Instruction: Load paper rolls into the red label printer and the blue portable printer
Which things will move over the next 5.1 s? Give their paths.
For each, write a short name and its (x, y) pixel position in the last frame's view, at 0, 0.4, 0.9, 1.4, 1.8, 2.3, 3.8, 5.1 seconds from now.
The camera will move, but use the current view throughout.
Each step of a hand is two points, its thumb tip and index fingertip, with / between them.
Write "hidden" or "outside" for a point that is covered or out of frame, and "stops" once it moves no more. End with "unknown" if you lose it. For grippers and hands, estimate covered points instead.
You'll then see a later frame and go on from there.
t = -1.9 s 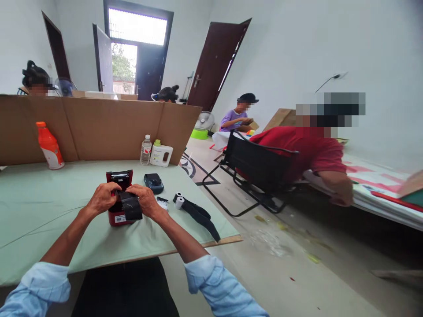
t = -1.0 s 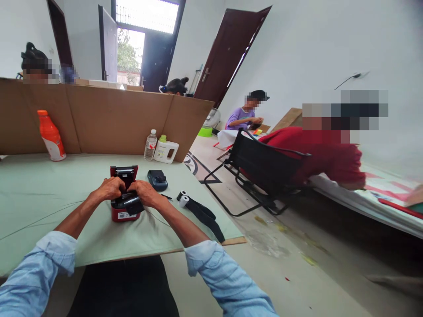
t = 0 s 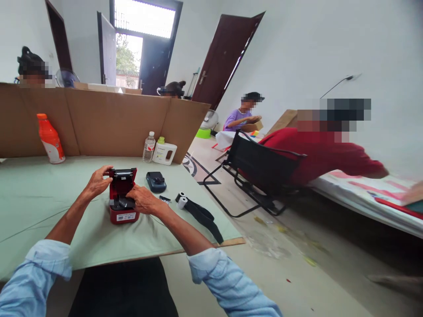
red label printer with black lid: (123, 201) (123, 201) (123, 201) (123, 201) (124, 202) (125, 201) (78, 196) (76, 197)
wide black paper roll: (125, 202) (125, 204) (122, 203) (122, 204) (122, 209) (125, 203) (74, 196) (71, 197)
left hand: (111, 179)/(115, 167) (111, 181)/(116, 174) (110, 182)/(115, 175) (111, 183)/(116, 176) (114, 209)/(118, 191) (119, 214)/(117, 195) (79, 209)/(61, 189) unknown

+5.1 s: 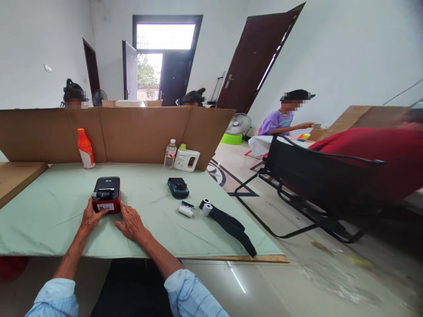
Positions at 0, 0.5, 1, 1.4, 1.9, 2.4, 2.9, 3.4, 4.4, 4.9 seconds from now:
red label printer with black lid: (107, 195) (108, 191) (111, 189) stops
wide black paper roll: (104, 194) (105, 192) (110, 189) (114, 188) stops
blue portable printer: (178, 188) (178, 188) (178, 188) (178, 188) (178, 188) (181, 182) (162, 193) (156, 203) stops
right hand: (116, 223)/(118, 202) (113, 220)/(119, 200) (134, 222)/(135, 214) (164, 225)/(166, 229) (181, 202)/(176, 195) (182, 185)/(187, 180) (167, 198)/(173, 186) (164, 211)/(166, 199) (163, 202)/(161, 198) (163, 201)/(160, 198)

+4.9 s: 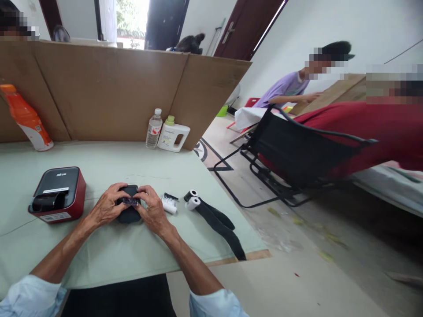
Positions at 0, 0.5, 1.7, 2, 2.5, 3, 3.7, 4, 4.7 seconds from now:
left hand: (129, 201)/(131, 200) (123, 224)/(123, 188) (124, 224)/(123, 188) (124, 221)/(120, 192) (126, 220)/(122, 193) (121, 208)/(122, 196) (119, 195)/(117, 194) (119, 197)/(122, 186) (118, 198)/(122, 187)
right hand: (136, 202)/(132, 199) (140, 206)/(129, 200) (139, 211)/(129, 203) (140, 212)/(129, 201) (138, 210)/(130, 200) (138, 209)/(130, 199) (136, 208)/(134, 192) stops

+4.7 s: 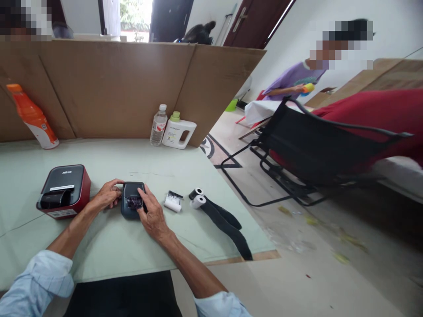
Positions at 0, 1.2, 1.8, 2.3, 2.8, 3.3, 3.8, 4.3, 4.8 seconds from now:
right hand: (140, 207)/(137, 188) (140, 207)/(136, 187) (140, 206)/(137, 187) (140, 207)/(137, 188) (141, 208)/(136, 190) (141, 208)/(137, 190) (142, 208)/(138, 189) (142, 204)/(134, 199) (138, 203)/(131, 200)

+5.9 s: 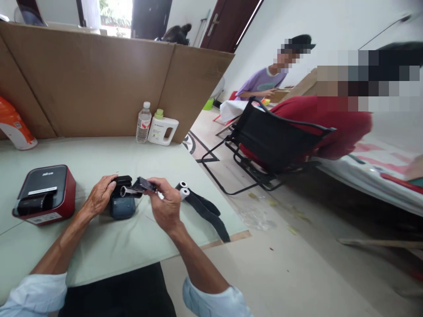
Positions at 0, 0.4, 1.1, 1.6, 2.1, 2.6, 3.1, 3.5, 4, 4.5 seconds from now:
small dark printed paper roll: (134, 189) (155, 223) (146, 222) stops
small white paper roll with black end: (161, 195) (161, 195) (159, 195) (156, 191) (155, 191) (139, 193) (121, 196) stops
right hand: (149, 188)/(142, 183) (158, 208)/(155, 211) (165, 192)/(161, 192) (163, 187)/(158, 186) (158, 188)/(161, 194) (145, 192)/(144, 196) (132, 196)/(125, 195) (128, 193)/(126, 194) (125, 197)/(124, 202) (123, 207)/(120, 203)

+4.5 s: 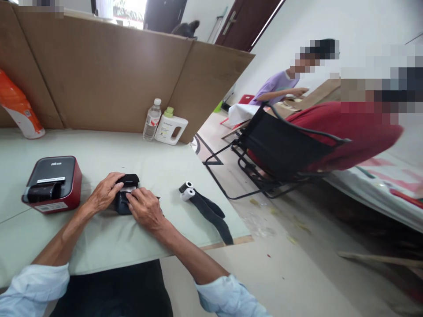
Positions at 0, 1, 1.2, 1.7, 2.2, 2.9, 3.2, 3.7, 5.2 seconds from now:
blue portable printer: (126, 195) (127, 194) (127, 195) (127, 194) (126, 194) (127, 192) (127, 192) (153, 167) (156, 175)
left hand: (122, 183)/(127, 176) (123, 187)/(127, 180) (121, 186)/(126, 182) (122, 188)/(127, 182) (122, 212)/(125, 181) (120, 212)/(126, 182) (120, 211)/(126, 176) (141, 184)/(147, 154) (115, 204)/(120, 187)
right hand: (128, 201)/(125, 197) (128, 204)/(125, 201) (127, 207)/(125, 205) (134, 197)/(132, 187) (133, 197)/(131, 186) (131, 199)/(131, 184) (131, 197)/(131, 182) (157, 169)/(155, 156) (152, 203)/(146, 196)

